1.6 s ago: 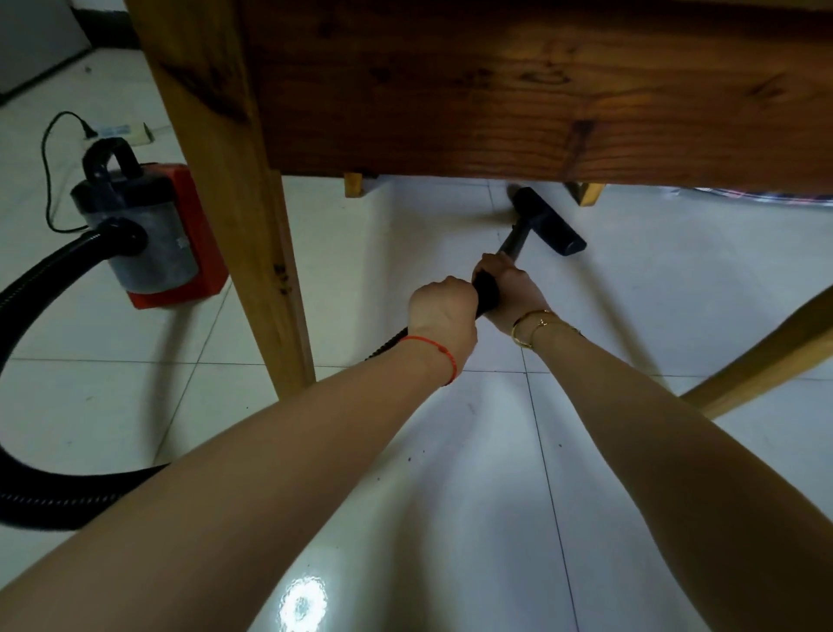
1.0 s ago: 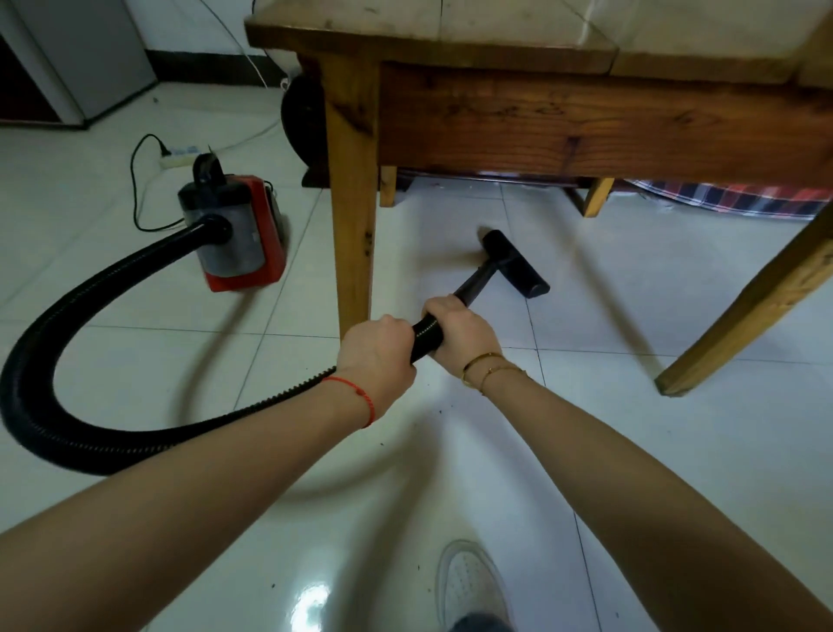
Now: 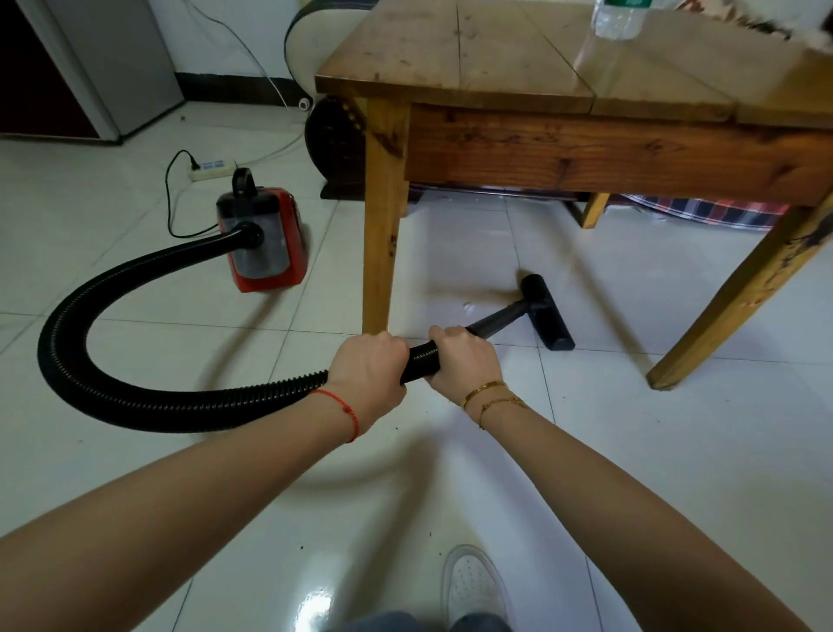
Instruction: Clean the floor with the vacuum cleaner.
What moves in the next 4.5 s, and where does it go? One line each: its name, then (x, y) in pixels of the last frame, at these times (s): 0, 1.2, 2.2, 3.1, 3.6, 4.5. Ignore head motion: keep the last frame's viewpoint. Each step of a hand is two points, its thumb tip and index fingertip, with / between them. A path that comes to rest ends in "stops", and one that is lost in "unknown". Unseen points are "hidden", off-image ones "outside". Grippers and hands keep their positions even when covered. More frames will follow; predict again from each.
black vacuum hose with floor nozzle: (419, 361) (448, 334) (449, 297) (501, 302) (432, 357) (529, 352)
left hand: (392, 365)/(395, 359) (424, 341)/(424, 332) (434, 310)/(433, 298) (481, 309)/(481, 304) (406, 367)/(411, 355) (499, 357)/(503, 349)
right hand: (428, 361)/(435, 347) (445, 339)/(449, 329) (449, 305)/(445, 295) (500, 309)/(497, 296) (437, 361)/(438, 343) (537, 357)/(534, 344)

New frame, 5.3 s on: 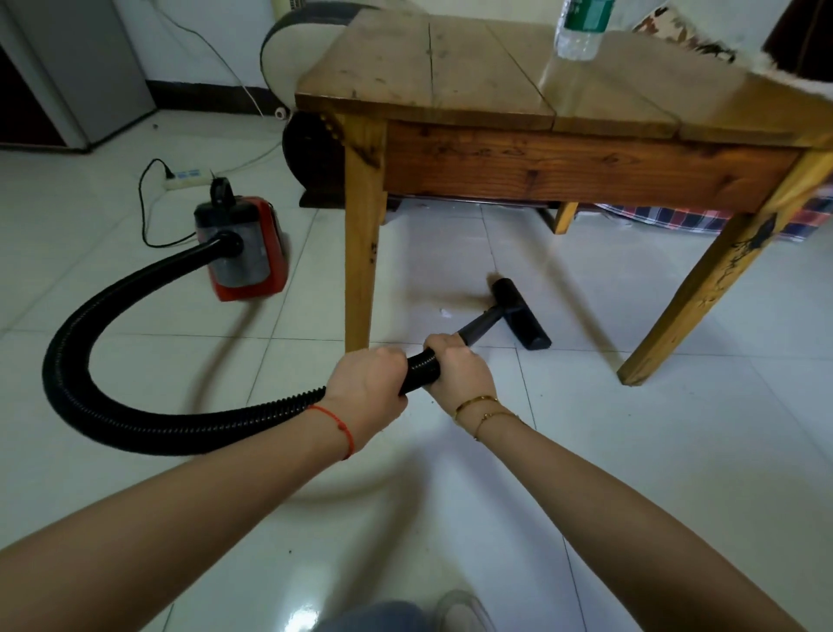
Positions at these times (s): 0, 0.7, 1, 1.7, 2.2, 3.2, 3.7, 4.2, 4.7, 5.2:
black vacuum hose with floor nozzle: (419, 370) (333, 372) (385, 344) (383, 311) (434, 292) (312, 295) (428, 272) (488, 275) (593, 292) (520, 279)
left hand: (394, 377)/(394, 367) (305, 384)/(297, 371) (354, 352)/(352, 341) (346, 306)/(345, 297) (394, 274)/(394, 272) (279, 292)/(264, 278) (396, 257)/(391, 248) (465, 255)/(459, 222) (573, 270)/(564, 261) (499, 258)/(489, 247)
right hand: (423, 369)/(429, 358) (344, 370)/(351, 360) (398, 345)/(388, 332) (385, 332)/(394, 309) (436, 312)/(435, 299) (324, 307)/(328, 298) (431, 290)/(432, 280) (492, 299)/(493, 288) (589, 312)/(588, 303) (520, 302)/(517, 293)

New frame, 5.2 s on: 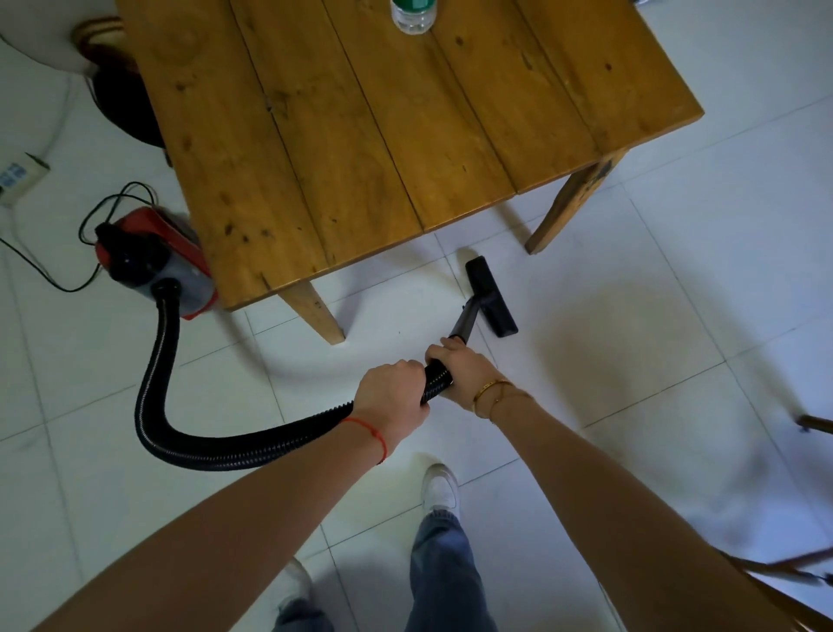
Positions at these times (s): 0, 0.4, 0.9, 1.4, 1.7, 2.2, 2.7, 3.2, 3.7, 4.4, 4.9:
black vacuum hose with floor nozzle: (435, 378) (308, 451) (226, 512) (397, 394) (465, 351) (383, 406) (155, 517) outside (14, 450) (73, 223) (94, 163)
left hand: (420, 391)/(412, 382) (284, 472)/(277, 462) (190, 536)/(193, 513) (378, 404)/(377, 388) (451, 357)/(446, 344) (361, 414)/(361, 401) (108, 539)/(123, 517) outside outside (50, 230)/(47, 231) (72, 166)/(74, 171)
right hand: (438, 382)/(435, 363) (319, 446)/(315, 430) (239, 506)/(238, 484) (395, 396)/(398, 378) (463, 356)/(462, 342) (384, 411)/(384, 391) (169, 519)/(171, 497) (8, 539)/(13, 521) (25, 451)/(28, 437) (89, 225)/(88, 230) (116, 165)/(108, 172)

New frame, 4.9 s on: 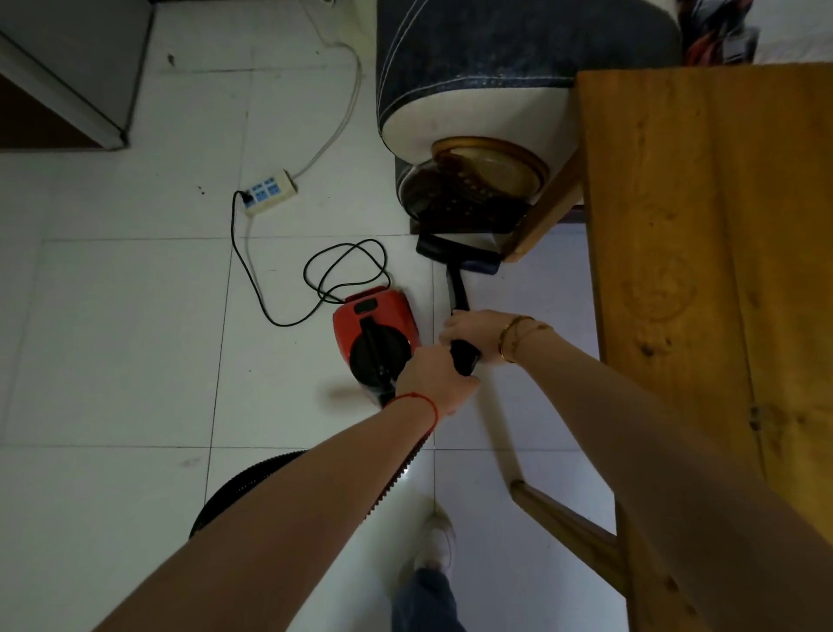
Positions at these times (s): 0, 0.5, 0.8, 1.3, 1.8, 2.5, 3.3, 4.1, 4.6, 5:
black vacuum hose with floor nozzle: (463, 356) (422, 439) (371, 508) (340, 609) (438, 602) outside outside outside outside outside
left hand: (463, 378)/(457, 378) (410, 466)/(404, 462) (351, 538)/(346, 520) (309, 627)/(301, 626) (417, 626)/(413, 608) outside outside outside outside outside
right hand: (471, 349)/(455, 349) (429, 434)/(414, 429) (377, 500)/(364, 482) (345, 592)/(343, 574) (430, 588)/(430, 572) outside outside outside outside outside

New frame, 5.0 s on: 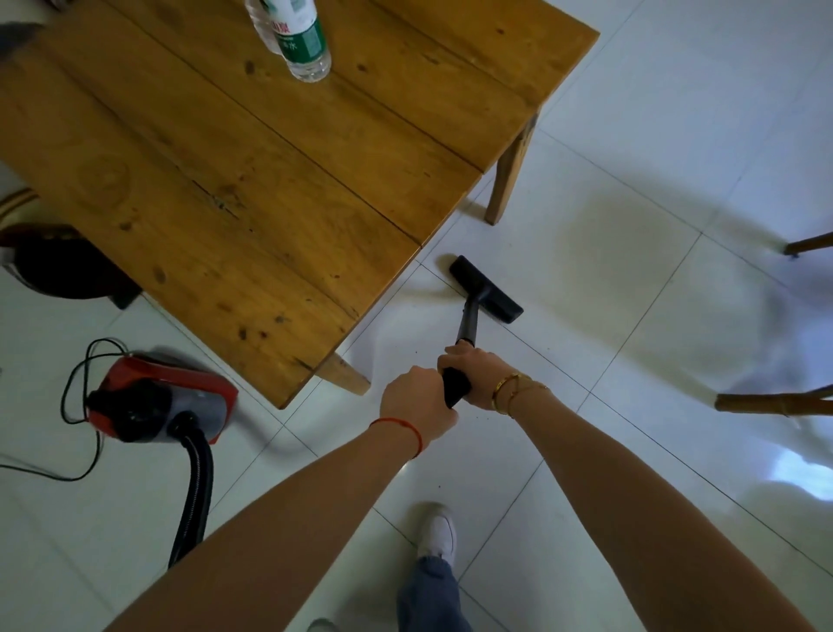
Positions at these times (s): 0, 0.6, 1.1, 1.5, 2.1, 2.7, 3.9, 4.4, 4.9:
black vacuum hose with floor nozzle: (454, 384) (361, 531) (298, 622) (315, 621) (428, 471) (512, 350) (203, 615) (123, 602) (22, 505)
left hand: (446, 396)/(438, 398) (347, 565)/(337, 561) outside/(268, 631) outside (414, 498)/(407, 493) (502, 371)/(494, 356) outside/(163, 605) (45, 614)/(77, 580) outside
right hand: (456, 384)/(443, 376) (371, 522)/(356, 513) (305, 613)/(291, 600) (321, 613)/(307, 596) (434, 470)/(419, 457) (510, 352)/(502, 344) (219, 613)/(214, 589) (143, 603)/(147, 572) (103, 527)/(119, 500)

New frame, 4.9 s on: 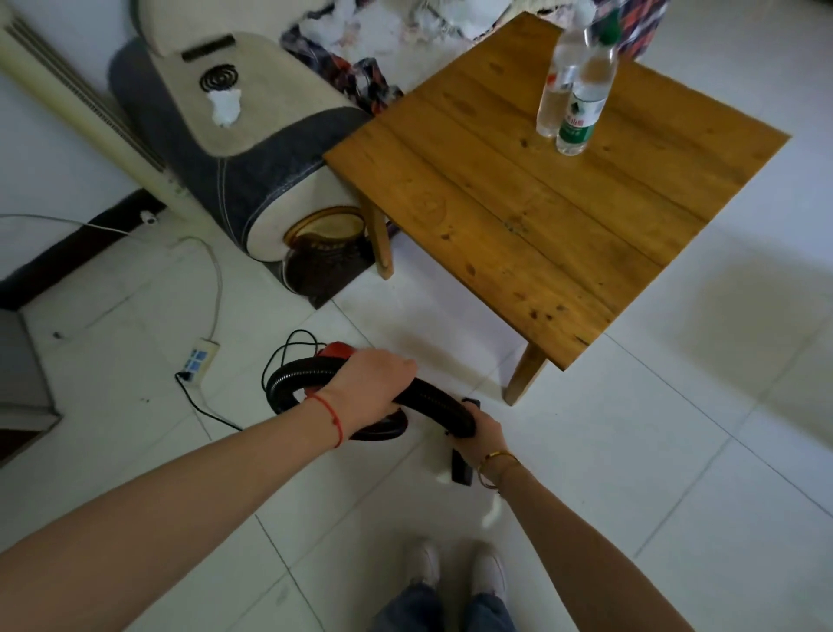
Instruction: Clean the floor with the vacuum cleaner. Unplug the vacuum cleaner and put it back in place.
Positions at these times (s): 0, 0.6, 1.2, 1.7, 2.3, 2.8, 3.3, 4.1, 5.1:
red and grey vacuum cleaner body: (336, 354) (336, 354) (336, 354) (336, 354) (336, 354) (336, 354) (336, 354) (343, 391) (328, 325)
black vacuum hose with floor nozzle: (429, 399) (358, 335) (360, 294) (346, 258) (345, 247) (325, 262) (313, 274) (303, 254) (278, 143)
left hand: (406, 395)/(414, 371) (308, 326)/(302, 310) (296, 355)/(284, 368) (328, 392)/(323, 380) (310, 387)/(318, 371) (310, 385)/(318, 362) (310, 380)/(319, 360) (340, 378)/(343, 371) (323, 302)/(321, 292)
right hand: (452, 431)/(453, 418) (395, 415)/(404, 398) (386, 379)/(400, 373) (339, 406)/(397, 369) (365, 388)/(392, 364) (373, 373)/(383, 358) (370, 372)/(377, 360) (363, 356)/(368, 339) (340, 235)/(347, 221)

